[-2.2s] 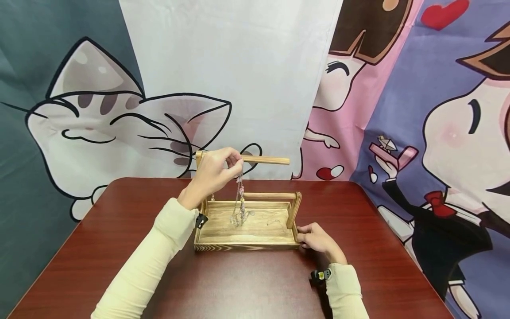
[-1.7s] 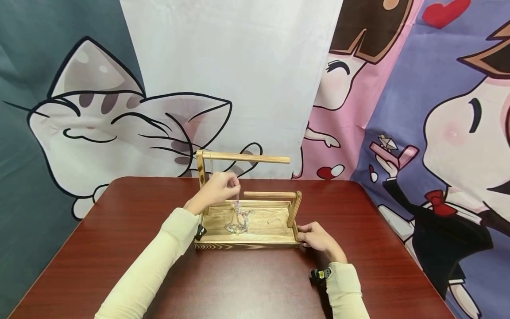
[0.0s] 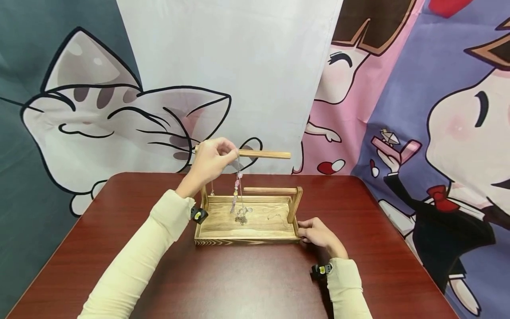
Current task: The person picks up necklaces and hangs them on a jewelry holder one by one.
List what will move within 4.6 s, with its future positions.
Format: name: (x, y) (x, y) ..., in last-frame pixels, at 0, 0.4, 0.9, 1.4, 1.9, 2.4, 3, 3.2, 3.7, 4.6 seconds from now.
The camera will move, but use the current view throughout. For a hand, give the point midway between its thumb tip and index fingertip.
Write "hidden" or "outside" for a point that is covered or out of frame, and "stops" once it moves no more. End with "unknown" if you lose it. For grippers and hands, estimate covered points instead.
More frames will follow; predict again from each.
colorful beaded necklace: (237, 187) (237, 188) (227, 193) (224, 208) (225, 219) stops
left hand: (236, 151) (235, 152) (225, 163) (223, 179) (215, 207) (214, 220) (219, 217) (234, 215) (231, 220) (226, 219)

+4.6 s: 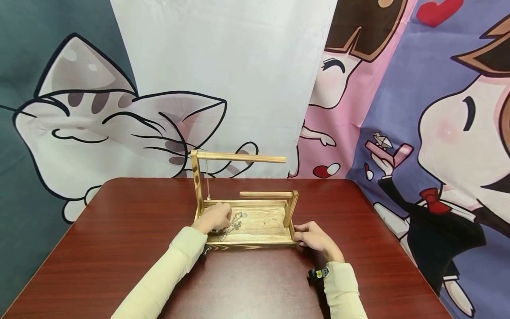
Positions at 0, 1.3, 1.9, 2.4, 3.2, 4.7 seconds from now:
silver chain necklace: (234, 224) (231, 226) (232, 214) (237, 194) (231, 182) (236, 186)
left hand: (222, 223) (226, 214) (230, 189) (232, 158) (229, 148) (236, 156)

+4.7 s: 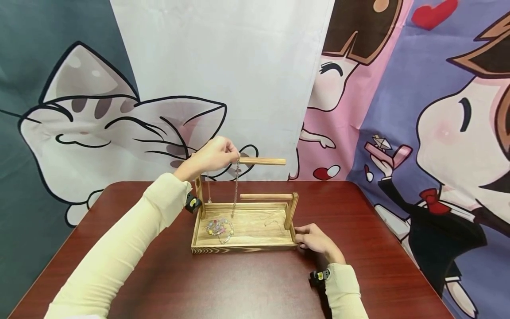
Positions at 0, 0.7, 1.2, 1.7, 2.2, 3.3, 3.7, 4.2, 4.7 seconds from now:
silver chain necklace: (236, 188) (248, 186) (262, 186) (268, 184) (274, 185) (283, 184) (278, 184) (266, 185) (254, 181)
left hand: (236, 159) (251, 154) (262, 152) (270, 151) (280, 150) (285, 153) (281, 151) (270, 150) (254, 147)

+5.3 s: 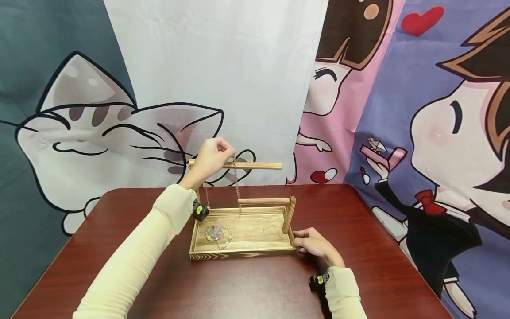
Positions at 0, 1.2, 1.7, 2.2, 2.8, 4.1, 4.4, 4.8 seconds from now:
silver chain necklace: (237, 185) (210, 192) (214, 192) (209, 187) stops
left hand: (231, 151) (210, 156) (210, 161) (212, 193) (211, 229) (209, 246) stops

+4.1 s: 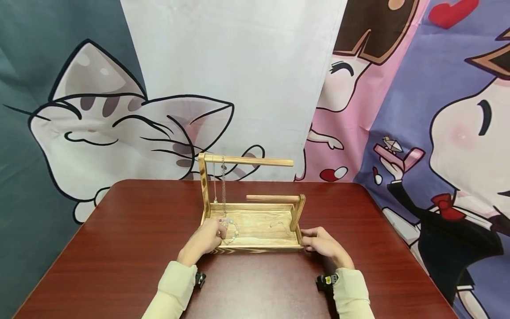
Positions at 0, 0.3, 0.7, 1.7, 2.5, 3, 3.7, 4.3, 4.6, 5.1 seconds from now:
colorful beaded necklace: (228, 229) (229, 230) (228, 230) (227, 226) (224, 221) (228, 209) (229, 190) (241, 189) (235, 188) (254, 192)
left hand: (217, 241) (215, 239) (217, 242) (226, 216) (225, 196) (229, 171) (231, 158) (230, 153) (233, 155) (250, 156)

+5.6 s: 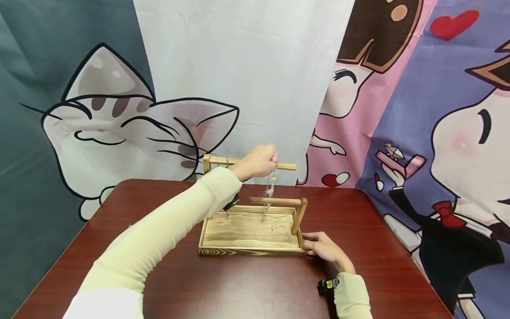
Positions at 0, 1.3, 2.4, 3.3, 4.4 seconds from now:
colorful beaded necklace: (269, 191) (281, 191) (261, 190) (236, 192) (238, 206)
left hand: (272, 161) (288, 159) (262, 158) (236, 157) (250, 172)

